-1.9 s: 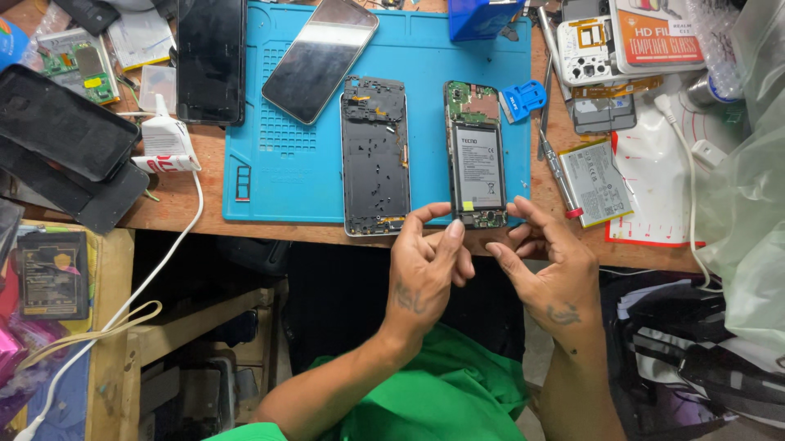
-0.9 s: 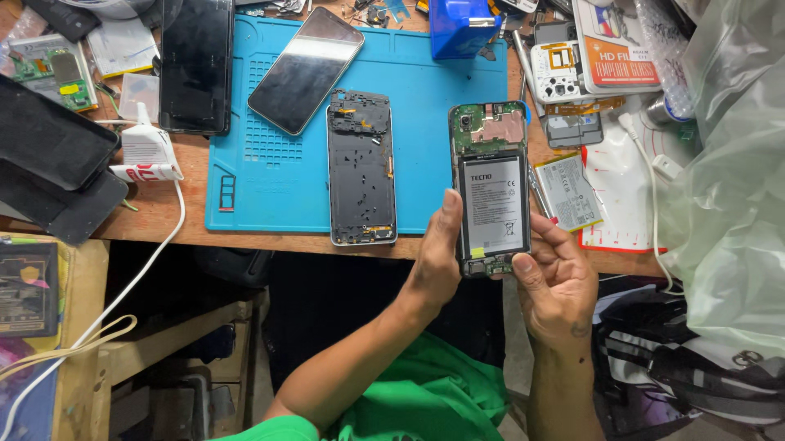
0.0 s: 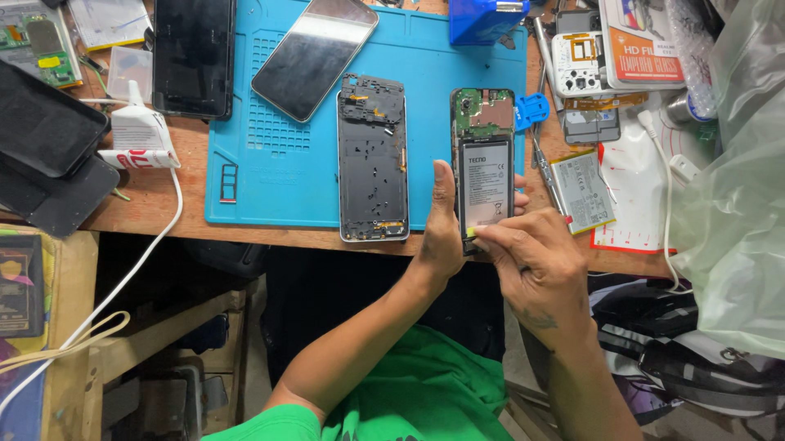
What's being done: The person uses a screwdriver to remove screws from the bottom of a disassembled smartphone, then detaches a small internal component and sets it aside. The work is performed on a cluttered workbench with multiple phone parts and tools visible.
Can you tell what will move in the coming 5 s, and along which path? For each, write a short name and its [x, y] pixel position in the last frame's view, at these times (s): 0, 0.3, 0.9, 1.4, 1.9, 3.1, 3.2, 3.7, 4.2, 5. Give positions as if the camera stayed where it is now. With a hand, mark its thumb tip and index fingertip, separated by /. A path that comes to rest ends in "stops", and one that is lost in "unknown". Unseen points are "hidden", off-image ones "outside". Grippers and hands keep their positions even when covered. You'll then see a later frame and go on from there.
opened Tecno phone with exposed battery: [485, 172] [493, 183] [503, 184] [490, 178] [482, 177] [470, 183] [470, 183] [477, 172] stops
left hand: [435, 169]/[512, 172] [448, 182]/[518, 180] [456, 184]/[524, 190] [439, 177]/[512, 178] [442, 179]/[507, 180] [463, 198]/[449, 150] [460, 198]/[447, 153] [452, 172]/[459, 150] [445, 209]/[462, 193] [435, 215]/[461, 187]
right hand: [482, 241]/[484, 223] [514, 169]/[525, 150] [521, 171]/[539, 155] [481, 250]/[483, 233] [477, 244]/[482, 238] [501, 213]/[511, 177] [496, 212]/[508, 175] [507, 204]/[517, 171] [541, 168]/[549, 160] [545, 130]/[558, 121]

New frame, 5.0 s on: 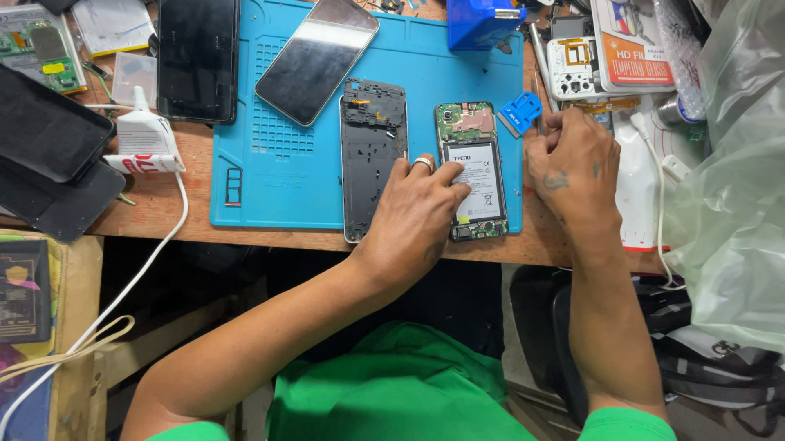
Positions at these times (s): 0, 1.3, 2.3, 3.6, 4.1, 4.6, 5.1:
metal tweezers: hidden [498, 225] [489, 223] [469, 225] [469, 222] [475, 227] [559, 190]
left hand: [437, 218]/[462, 189] [428, 222]/[458, 187] [433, 226]/[455, 188] [427, 218]/[456, 192] [425, 216]/[456, 193] [422, 217]/[457, 190] [418, 221]/[455, 191]
right hand: [540, 134]/[551, 126] [513, 246]/[499, 219] [524, 247]/[494, 216] [476, 237]/[477, 221] [477, 235]/[482, 220] [482, 232]/[483, 217] [559, 198]/[565, 174]

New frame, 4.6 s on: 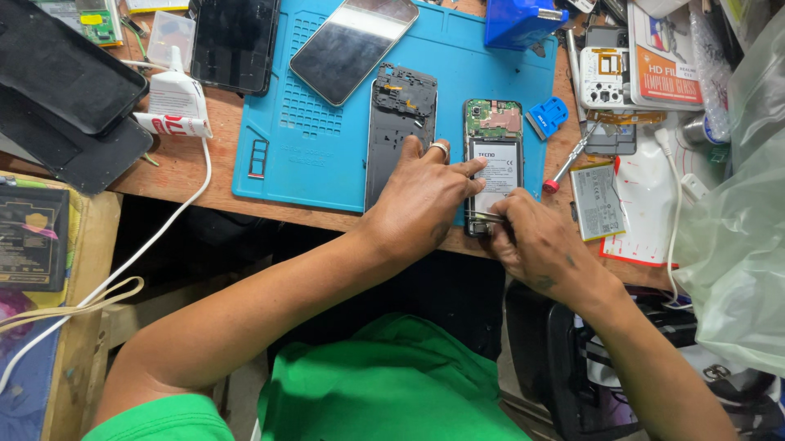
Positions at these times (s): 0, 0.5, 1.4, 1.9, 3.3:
metal tweezers: [493, 219] [579, 191] [593, 212] stops
left hand: [440, 204]/[478, 183] [436, 208]/[475, 183] [449, 217]/[476, 186] [462, 229]/[473, 186] [469, 238]/[469, 195]
right hand: [497, 226]/[501, 211] [576, 201]/[585, 178] [480, 218]/[487, 216] [483, 219]/[487, 219] [486, 220]/[489, 221]

